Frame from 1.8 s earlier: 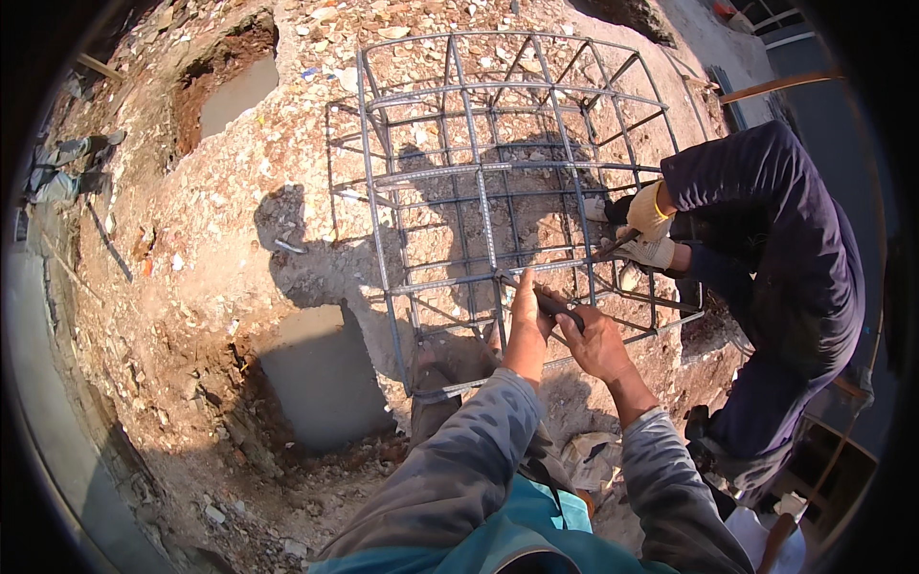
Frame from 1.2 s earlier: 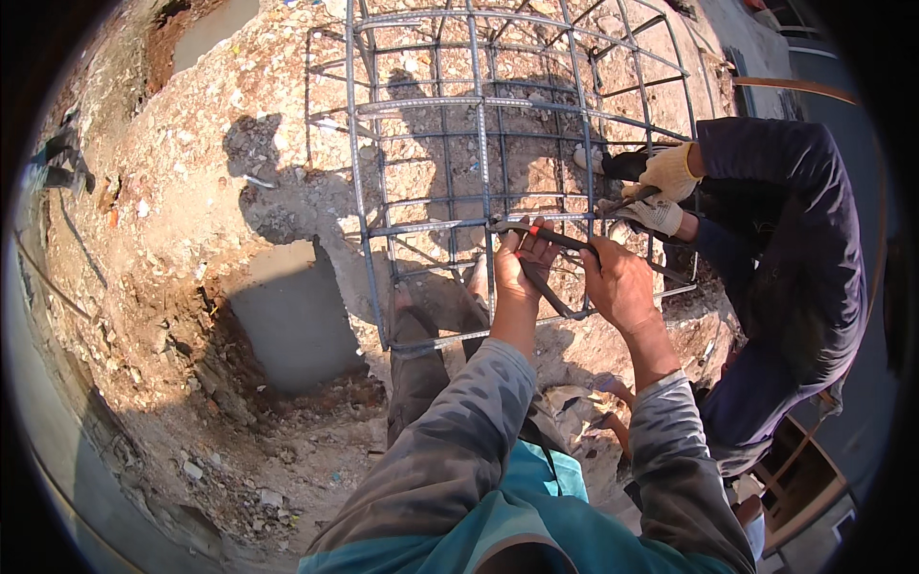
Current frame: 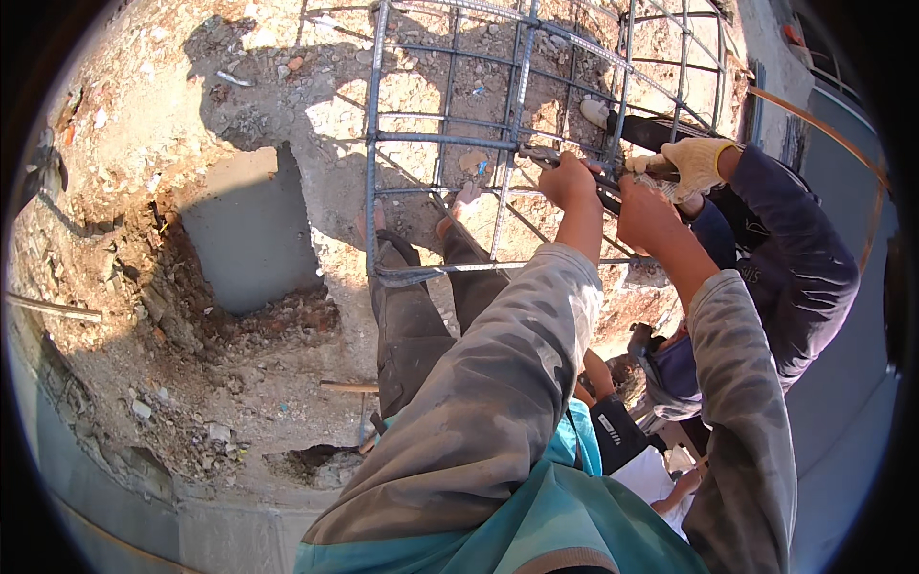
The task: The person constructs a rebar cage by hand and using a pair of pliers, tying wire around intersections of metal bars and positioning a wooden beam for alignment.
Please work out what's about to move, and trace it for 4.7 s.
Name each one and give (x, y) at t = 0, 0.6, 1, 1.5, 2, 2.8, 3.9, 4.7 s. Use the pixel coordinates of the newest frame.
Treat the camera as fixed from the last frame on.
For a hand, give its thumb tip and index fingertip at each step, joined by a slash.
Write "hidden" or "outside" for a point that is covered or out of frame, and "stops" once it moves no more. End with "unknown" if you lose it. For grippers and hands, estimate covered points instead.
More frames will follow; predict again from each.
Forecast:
pliers with black and orange handles: (577, 171) (461, 347) (525, 297) (614, 257) (548, 272) (551, 241) stops
thin tie wire: hidden hidden hidden hidden (370, 320) (438, 302) (346, 256) (375, 287)
left hand: (568, 156)/(577, 165) (455, 326)/(465, 321) (356, 359)/(370, 352) (327, 356)/(337, 350) (374, 324)/(370, 308) (309, 285)/(307, 274) (332, 259)/(336, 259) (366, 291)/(367, 285)
right hand: (628, 218)/(630, 200) (514, 375)/(495, 329) (531, 340)/(532, 299) (595, 249)/(602, 235) (535, 270)/(541, 274) (439, 300)/(433, 301) (391, 263)/(387, 257) (375, 302)/(374, 304)

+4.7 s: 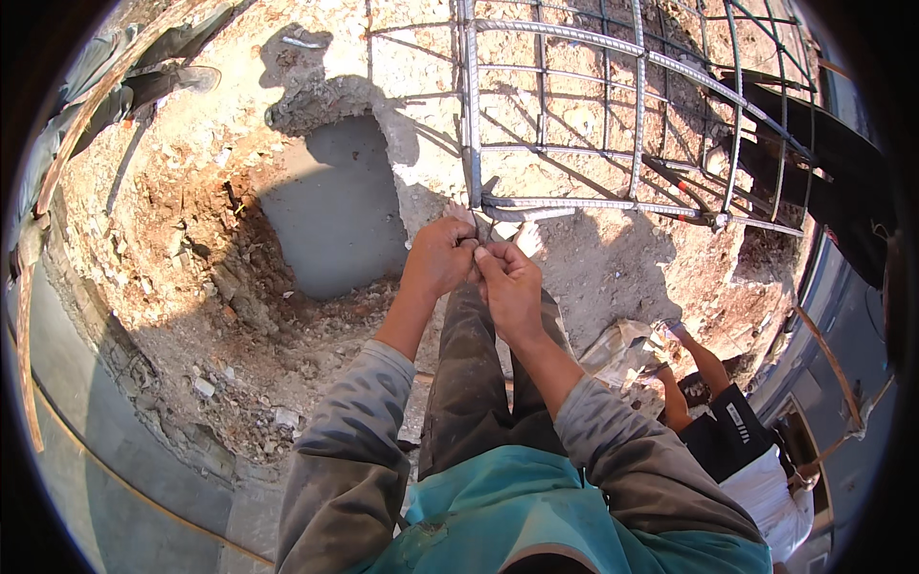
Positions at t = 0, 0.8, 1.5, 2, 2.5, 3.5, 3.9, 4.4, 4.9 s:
pliers with black and orange handles: (682, 187) (682, 187) (682, 187) (682, 187) (682, 194) (512, 344) (486, 275) stops
thin tie wire: (480, 234) (483, 225) (485, 224) (480, 219) (475, 212) (469, 218) (473, 225) stops
left hand: (466, 241)/(468, 235) (469, 237)/(474, 237) (480, 232)/(483, 228) (490, 220)/(500, 228) (473, 224)/(493, 231) (445, 238)/(453, 242) (446, 241)/(462, 243) (449, 242)/(465, 245) (453, 245)/(469, 247)
right hand: (480, 248)/(478, 253) (484, 241)/(471, 247) (499, 230)/(493, 243) (659, 246)/(671, 242) (693, 209)/(693, 207) (501, 358)/(505, 345) (468, 294)/(463, 262) (466, 293)/(461, 261) (470, 301)/(461, 270)

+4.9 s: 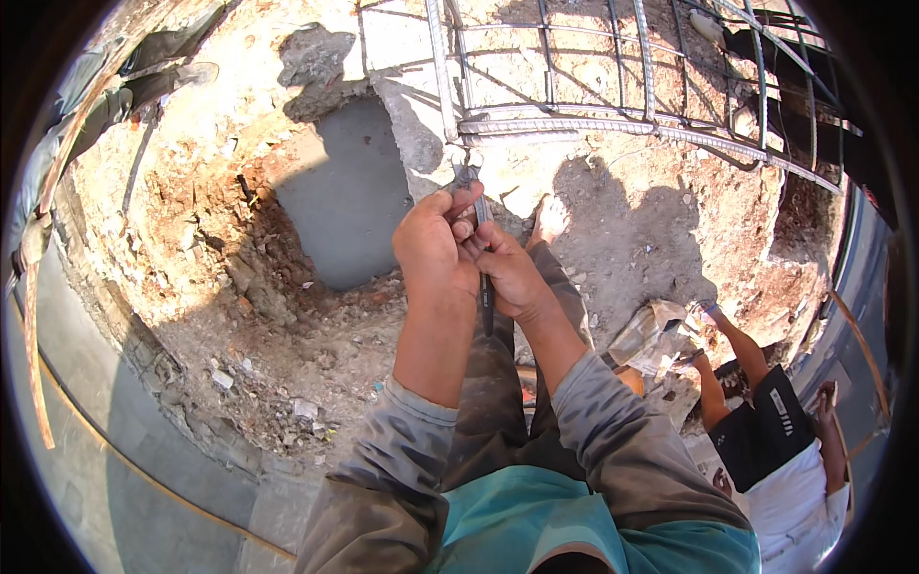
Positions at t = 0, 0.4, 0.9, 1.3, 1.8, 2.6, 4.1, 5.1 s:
pliers with black and orange handles: (482, 237) (496, 240) (497, 204) (491, 236) (511, 240) (505, 233) (490, 228) (494, 199)
thin tie wire: (459, 172) (448, 186) hidden hidden hidden (472, 158) (460, 162) (476, 184)
left hand: (437, 194)/(457, 194) (428, 199)/(450, 210) (530, 198)/(525, 204) (493, 210)/(511, 209) (532, 219)/(528, 213) (460, 183)/(488, 166) (475, 183)/(464, 195) (528, 214)/(513, 218)
right hand: (465, 263)/(452, 226) (497, 274)/(498, 251) (503, 260)/(520, 225) (507, 319)/(491, 293) (519, 317)/(534, 277) (515, 304)/(502, 272) (496, 301)/(478, 247) (486, 297)/(496, 260)

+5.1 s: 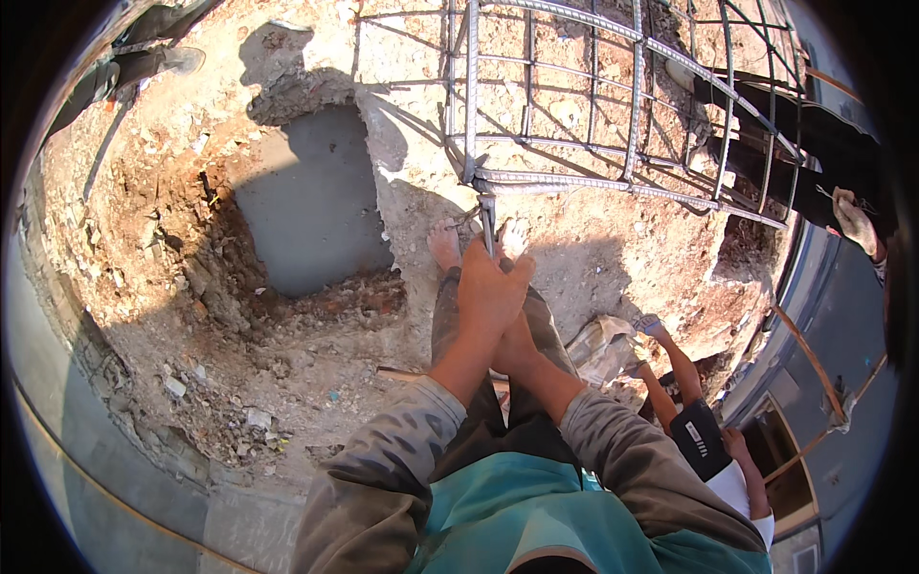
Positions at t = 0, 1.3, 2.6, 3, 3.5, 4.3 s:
pliers with black and orange handles: (488, 232) (481, 233) (565, 361) (599, 219) (679, 41) outside
thin tie wire: (468, 215) hidden hidden hidden hidden outside
left hand: (513, 246)/(497, 247) (504, 232)/(500, 239) (560, 370)/(566, 349) (243, 375)/(240, 351) outside outside
right hand: (470, 316)/(479, 284) (487, 313)/(507, 292) (581, 475)/(573, 460) (602, 366)/(617, 353) (657, 17)/(675, 22) outside

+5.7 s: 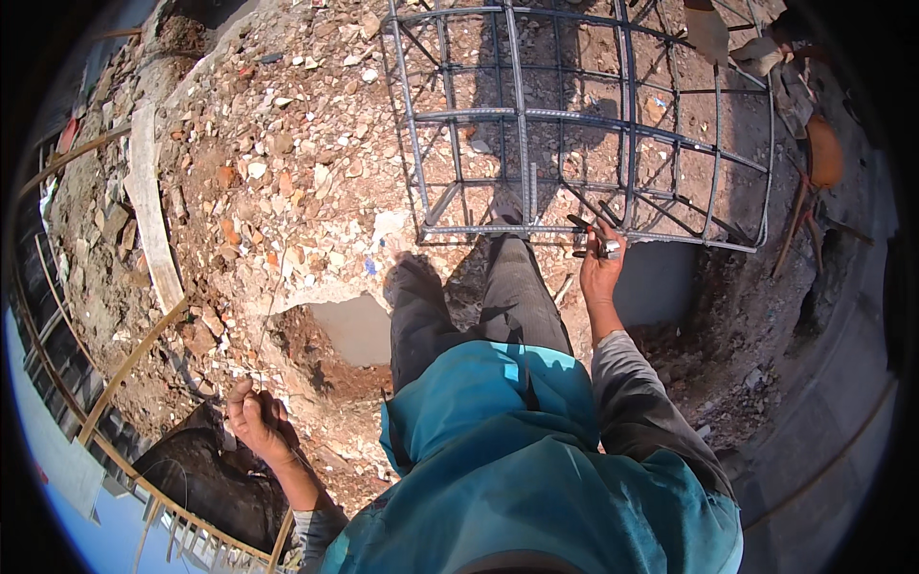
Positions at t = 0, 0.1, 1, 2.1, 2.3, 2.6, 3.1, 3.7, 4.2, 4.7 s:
pliers with black and orange handles: (596, 238) (590, 229) (566, 224) stops
thin tie wire: (266, 337) (273, 324) (560, 339) (320, 314) (271, 273) (236, 225) (262, 293) (337, 317) (336, 282) (317, 279)
left hand: (248, 399)/(246, 384) (251, 385)/(251, 369) (242, 391)/(242, 389) (258, 282)/(294, 255) (198, 248)/(251, 203) (202, 174)/(236, 174) (219, 254)/(292, 249) (331, 281)/(357, 269) (310, 244)/(333, 185) (308, 196)/(324, 195)
right hand: (592, 238)/(603, 225) (584, 245)/(609, 231) (544, 323)/(525, 302) (356, 346)/(354, 324) (305, 293)/(307, 273) (238, 249)/(241, 243) (274, 312)/(261, 306) (329, 328)/(316, 313) (329, 303)/(319, 298) (317, 311)/(324, 299)

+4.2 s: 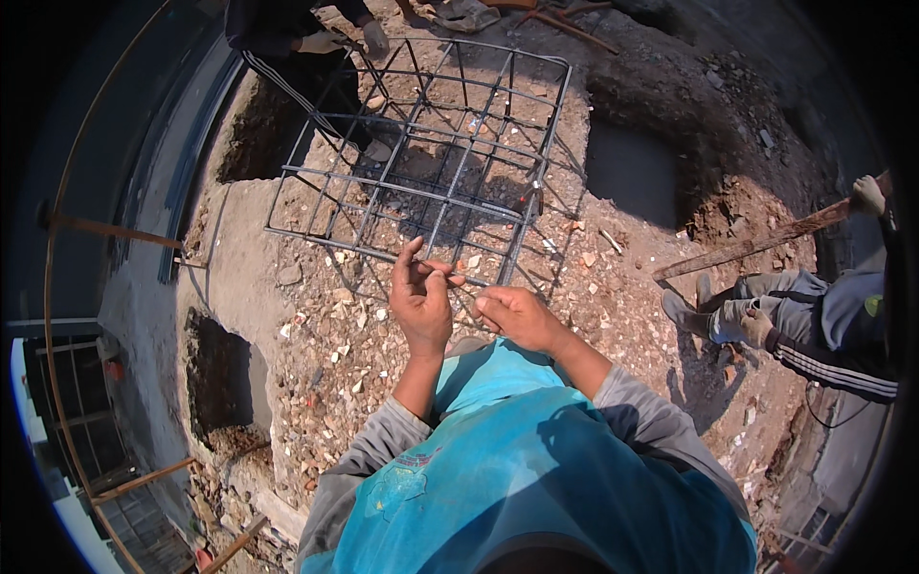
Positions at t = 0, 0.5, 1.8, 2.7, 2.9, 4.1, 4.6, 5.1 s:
thin tie wire: (467, 283) (463, 305) (510, 323) (499, 305) (500, 305) (507, 306) (506, 312) (512, 313)
left hand: (435, 273)/(414, 239) (413, 265)/(419, 260) (476, 274)/(480, 272) (478, 313)/(480, 313) (485, 315)/(489, 322) (496, 314)/(505, 318) (496, 322)/(504, 326) (531, 327)/(540, 330)
right hand: (480, 305)/(477, 318) (483, 322)/(483, 326) (527, 358)/(525, 349) (509, 303)/(506, 302) (508, 310)/(507, 309) (511, 310)/(516, 300) (515, 304)/(517, 312) (520, 298)/(516, 314)

